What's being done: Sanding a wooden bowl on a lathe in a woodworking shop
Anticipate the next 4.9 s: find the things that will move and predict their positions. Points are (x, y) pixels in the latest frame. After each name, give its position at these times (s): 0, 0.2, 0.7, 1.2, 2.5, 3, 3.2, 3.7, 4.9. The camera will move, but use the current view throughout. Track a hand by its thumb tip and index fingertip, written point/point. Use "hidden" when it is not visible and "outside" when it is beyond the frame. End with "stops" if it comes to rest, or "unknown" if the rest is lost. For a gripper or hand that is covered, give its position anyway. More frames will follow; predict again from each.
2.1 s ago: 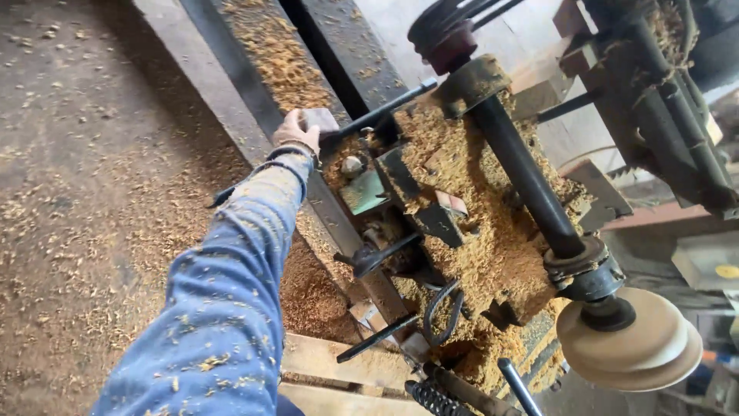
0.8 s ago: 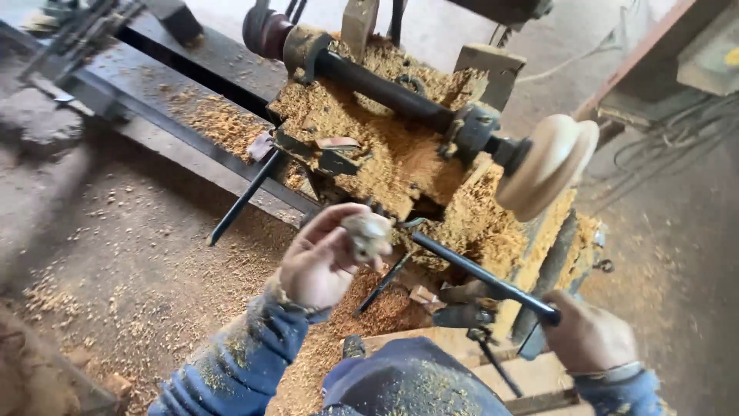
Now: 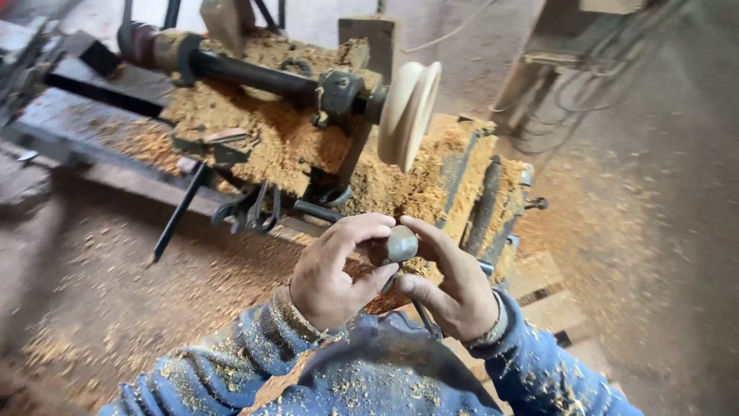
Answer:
rounded gray-brown polishing lump: (398, 245) (393, 243) (363, 200) (363, 146) (368, 155) (376, 162) (376, 162) (368, 155) (385, 168)
left hand: (392, 264)/(388, 230) (365, 265)/(364, 221) (326, 202)/(326, 176) (347, 142)/(339, 117) (364, 156)/(350, 140) (382, 157)/(362, 148) (383, 161)/(363, 148) (372, 147)/(360, 139) (383, 168)/(364, 159)
right hand: (403, 284)/(406, 220) (385, 262)/(393, 213) (339, 221)/(350, 185) (334, 219)/(344, 151) (316, 211)/(351, 156) (333, 220)/(362, 163) (335, 219)/(364, 162) (320, 222)/(344, 158) (338, 232)/(362, 172)

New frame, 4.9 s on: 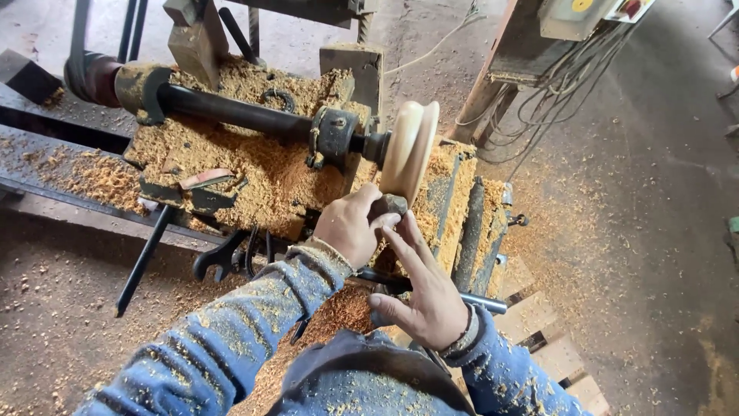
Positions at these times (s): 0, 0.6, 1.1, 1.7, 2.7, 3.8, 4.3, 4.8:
rounded gray-brown polishing lump: (391, 207) (389, 205) (363, 197) (377, 201) (390, 214) (383, 207) (391, 213) (404, 222)
left hand: (397, 214)/(375, 205) (395, 213)/(376, 207) (373, 203)/(357, 197) (381, 211)/(368, 196) (400, 217)/(382, 209) (386, 208)/(373, 207) (398, 213)/(384, 218) (413, 210)/(389, 232)
right hand: (370, 298)/(384, 226) (364, 295)/(378, 228) (349, 289)/(360, 222) (364, 259)/(391, 217) (397, 237)/(408, 224) (390, 232)/(397, 231) (392, 224)/(392, 227) (415, 218)/(407, 223)

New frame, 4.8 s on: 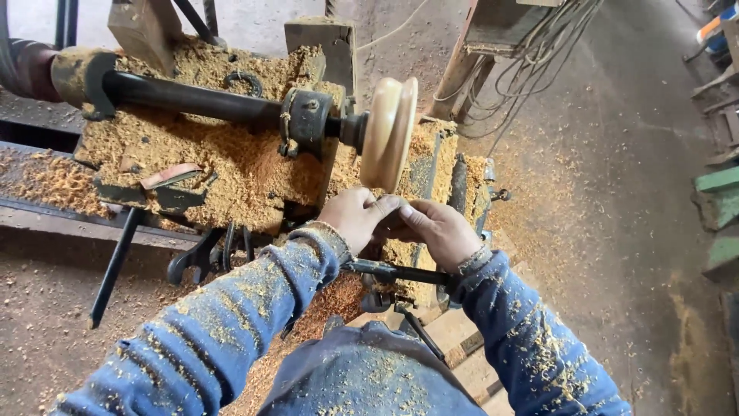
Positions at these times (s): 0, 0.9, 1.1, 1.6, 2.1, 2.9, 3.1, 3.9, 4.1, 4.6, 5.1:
rounded gray-brown polishing lump: (390, 208) (404, 189) (404, 184) hidden hidden (395, 183) (396, 182) (398, 186) (404, 188) (408, 193) (394, 210)
left hand: (399, 195)/(375, 220) (395, 218)/(397, 226) (380, 224)/(381, 231) (367, 224)/(366, 227) (367, 224)/(366, 226) (378, 227)/(374, 232) (379, 226)/(375, 230) (380, 226)/(378, 231) (381, 227)/(377, 231) (380, 228)/(377, 229) (394, 225)/(378, 218)
right hand: (401, 204)/(393, 209) (418, 166)/(399, 182) (413, 157)/(400, 186) (397, 152)/(395, 174) (397, 165)/(403, 180) (389, 164)/(386, 172) (386, 166)/(382, 168) (394, 170)/(392, 173) (402, 170)/(400, 176) (415, 177)/(408, 177) (407, 198)/(402, 192)

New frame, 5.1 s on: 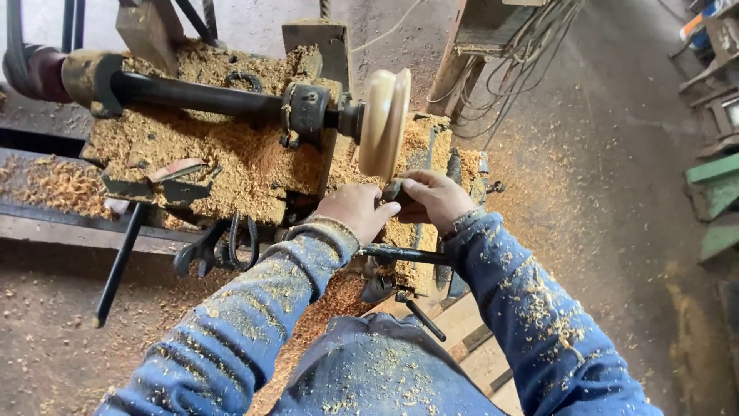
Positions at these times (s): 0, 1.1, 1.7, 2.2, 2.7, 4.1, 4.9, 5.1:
rounded gray-brown polishing lump: (394, 192) (378, 189) (379, 187) (376, 186) (372, 184) (343, 171) (370, 175) (369, 177)
left hand: (394, 203)/(379, 199) (376, 189)/(364, 188) (376, 187)/(370, 201) (372, 182)/(369, 191) (373, 185)/(365, 190) (350, 179)/(342, 177) (369, 184)/(353, 168) (368, 186)/(357, 168)
right hand: (406, 181)/(400, 177) (372, 202)/(385, 188) (364, 199)/(378, 203) (361, 201)/(376, 202) (361, 194)/(369, 209) (342, 191)/(349, 201) (376, 183)/(364, 184) (377, 184)/(366, 185)

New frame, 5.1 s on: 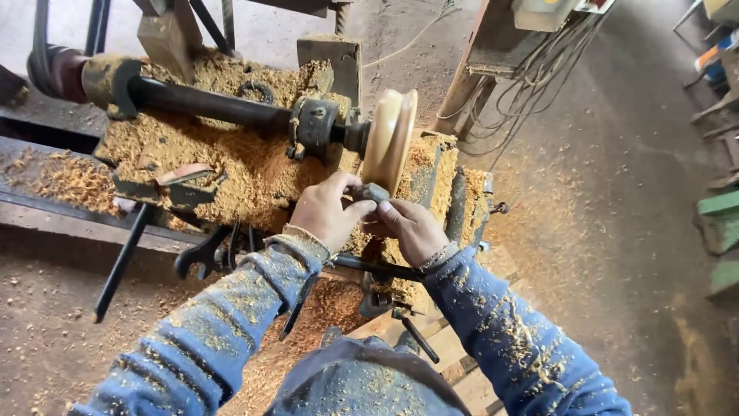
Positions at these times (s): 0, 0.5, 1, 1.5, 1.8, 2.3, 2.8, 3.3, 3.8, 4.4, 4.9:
rounded gray-brown polishing lump: (372, 194) (371, 193) (369, 192) (364, 188) (353, 187) (357, 188) (372, 193) (384, 198) (386, 201) (377, 197) (373, 197)
left hand: (370, 204)/(360, 185) (369, 203)/(359, 188) (368, 203)/(357, 189) (365, 199)/(355, 187) (352, 193)/(345, 184) (360, 194)/(348, 185) (367, 200)/(359, 188) (383, 207)/(373, 192) (382, 198)/(371, 221) (381, 201)/(369, 205) (374, 202)/(367, 195)
right hand: (379, 202)/(368, 202) (376, 197)/(367, 206) (372, 197)/(364, 205) (373, 196)/(364, 206) (358, 194)/(351, 207) (361, 189)/(352, 201) (374, 194)/(365, 201) (390, 206)/(391, 201) (374, 225)/(398, 207) (372, 221)/(392, 207) (369, 217)/(384, 212)

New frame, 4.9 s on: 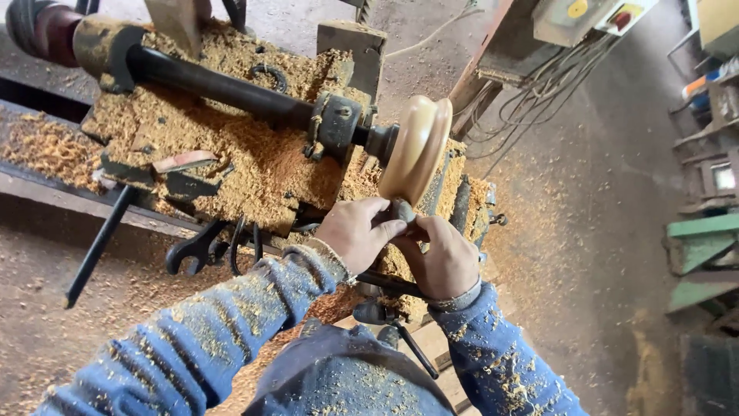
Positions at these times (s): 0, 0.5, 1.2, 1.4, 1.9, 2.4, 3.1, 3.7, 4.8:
rounded gray-brown polishing lump: (401, 211) (417, 219) (431, 206) (426, 203) (423, 204) (421, 205) (422, 209) (340, 328) hidden
left hand: (405, 219)/(393, 207) (409, 223)/(395, 219) (425, 227)/(416, 231) (420, 239)/(414, 247) (412, 237)/(416, 241) (403, 232)/(404, 235) (404, 234)/(404, 242) (322, 391)/(365, 329) (146, 165)/(156, 149)
right hand: (394, 233)/(410, 228) (419, 232)/(431, 209) (444, 204)/(442, 185) (435, 194)/(429, 178) (418, 179)/(408, 171) (424, 184)/(413, 176) (418, 193)/(414, 181) (360, 339)/(375, 309) (382, 283)/(400, 283)

